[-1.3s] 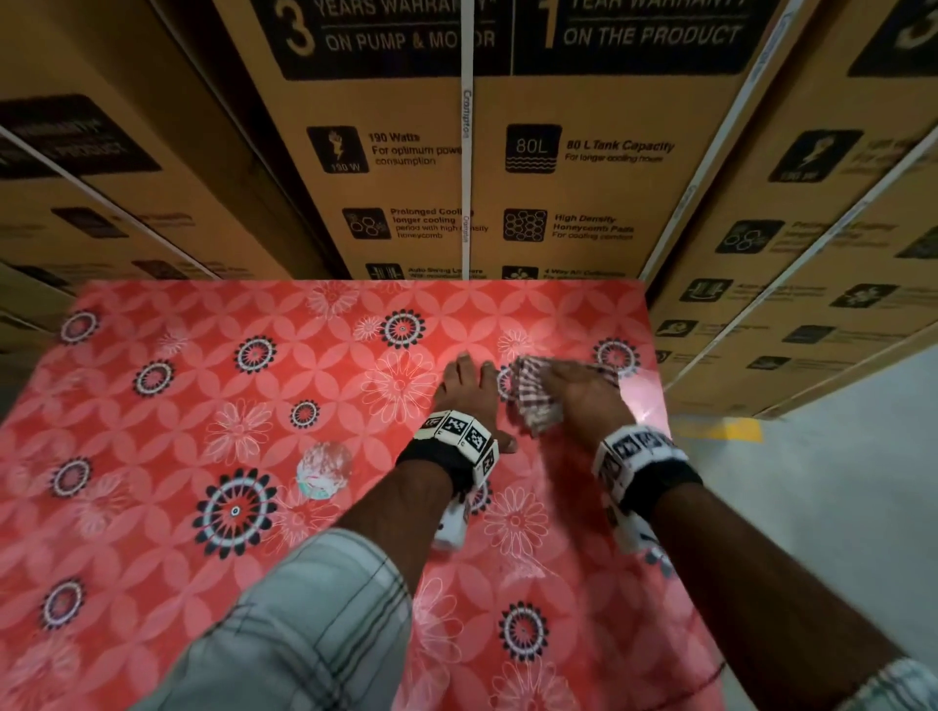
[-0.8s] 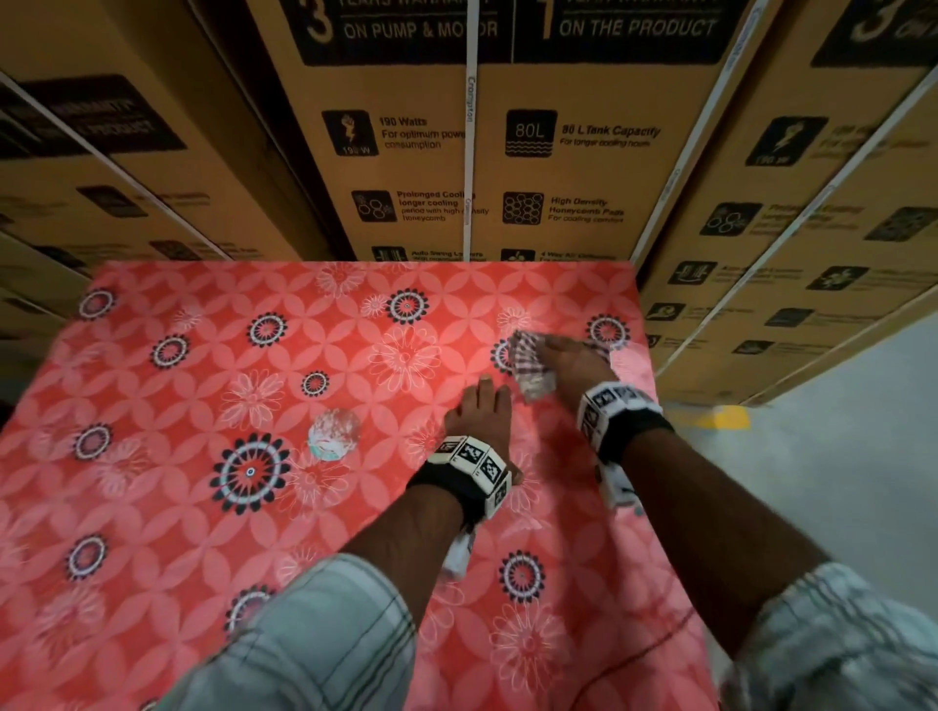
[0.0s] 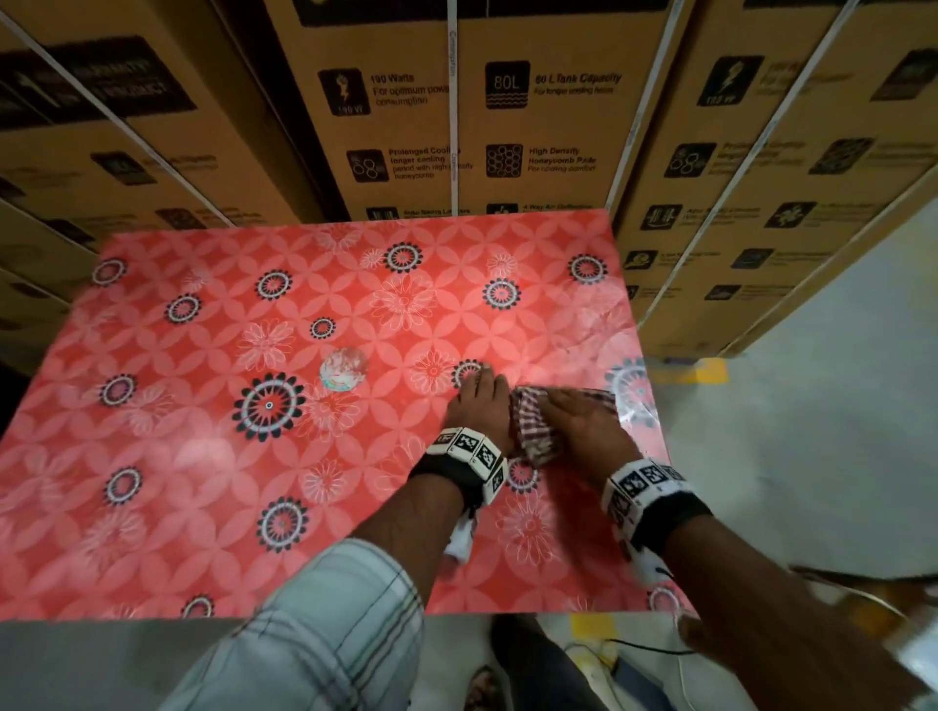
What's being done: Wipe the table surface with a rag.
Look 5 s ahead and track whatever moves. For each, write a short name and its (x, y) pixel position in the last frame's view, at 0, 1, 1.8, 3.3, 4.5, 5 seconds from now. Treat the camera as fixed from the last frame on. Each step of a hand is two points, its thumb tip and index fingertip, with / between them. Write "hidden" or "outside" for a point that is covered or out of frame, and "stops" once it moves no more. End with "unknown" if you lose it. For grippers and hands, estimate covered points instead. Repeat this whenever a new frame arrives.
checkered maroon and white rag: (545, 421) (551, 468) (579, 600) (624, 492) (592, 334) (593, 323)
left hand: (526, 441)/(500, 370) (529, 558)/(506, 461) (534, 567)/(514, 494) (584, 511)/(580, 483) (545, 370)/(548, 338) (562, 332)/(546, 296)
right hand: (561, 454)/(544, 415) (568, 484)/(553, 437) (617, 650)/(574, 584) (654, 522)/(617, 470) (612, 357)/(584, 318) (612, 354)/(591, 329)

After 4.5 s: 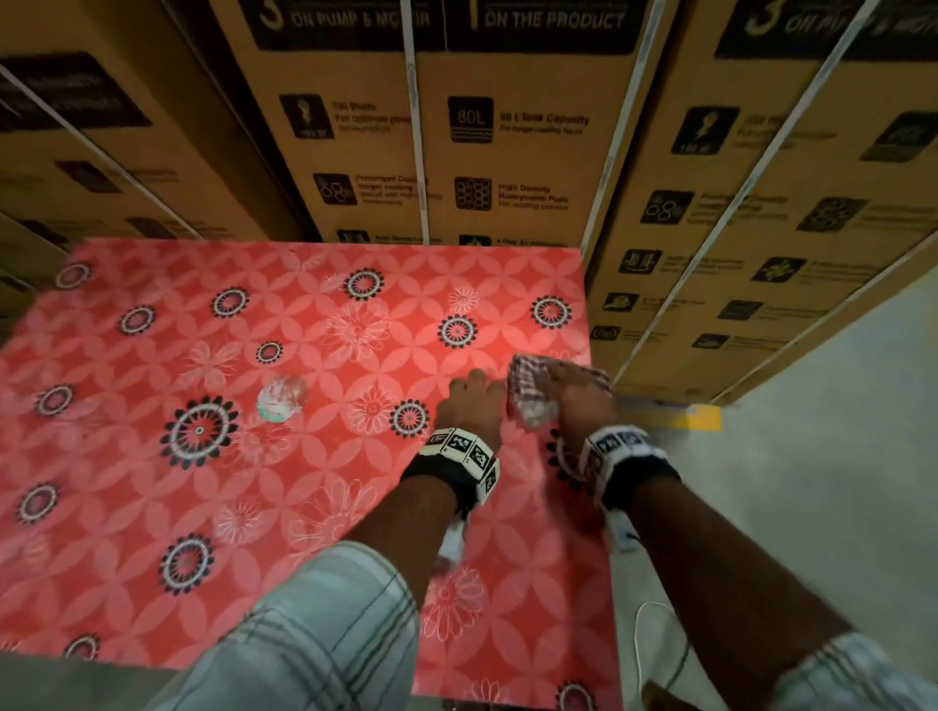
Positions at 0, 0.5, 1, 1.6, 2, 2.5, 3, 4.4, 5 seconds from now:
checkered maroon and white rag: (542, 386) (544, 374) (540, 315) (542, 250) (532, 250) (516, 318) (184, 483) outside outside
left hand: (489, 420)/(496, 385) (512, 380)/(501, 339) (507, 357)/(500, 301) (507, 356)/(502, 301) (507, 356)/(499, 300) (470, 394)/(466, 357) (106, 558)/(112, 504) outside outside
right hand: (560, 412)/(535, 367) (560, 410)/(543, 379) (550, 334)/(533, 305) (550, 256)/(531, 228) (533, 260)/(535, 252) (509, 313)/(502, 311) (167, 496)/(183, 461) outside outside

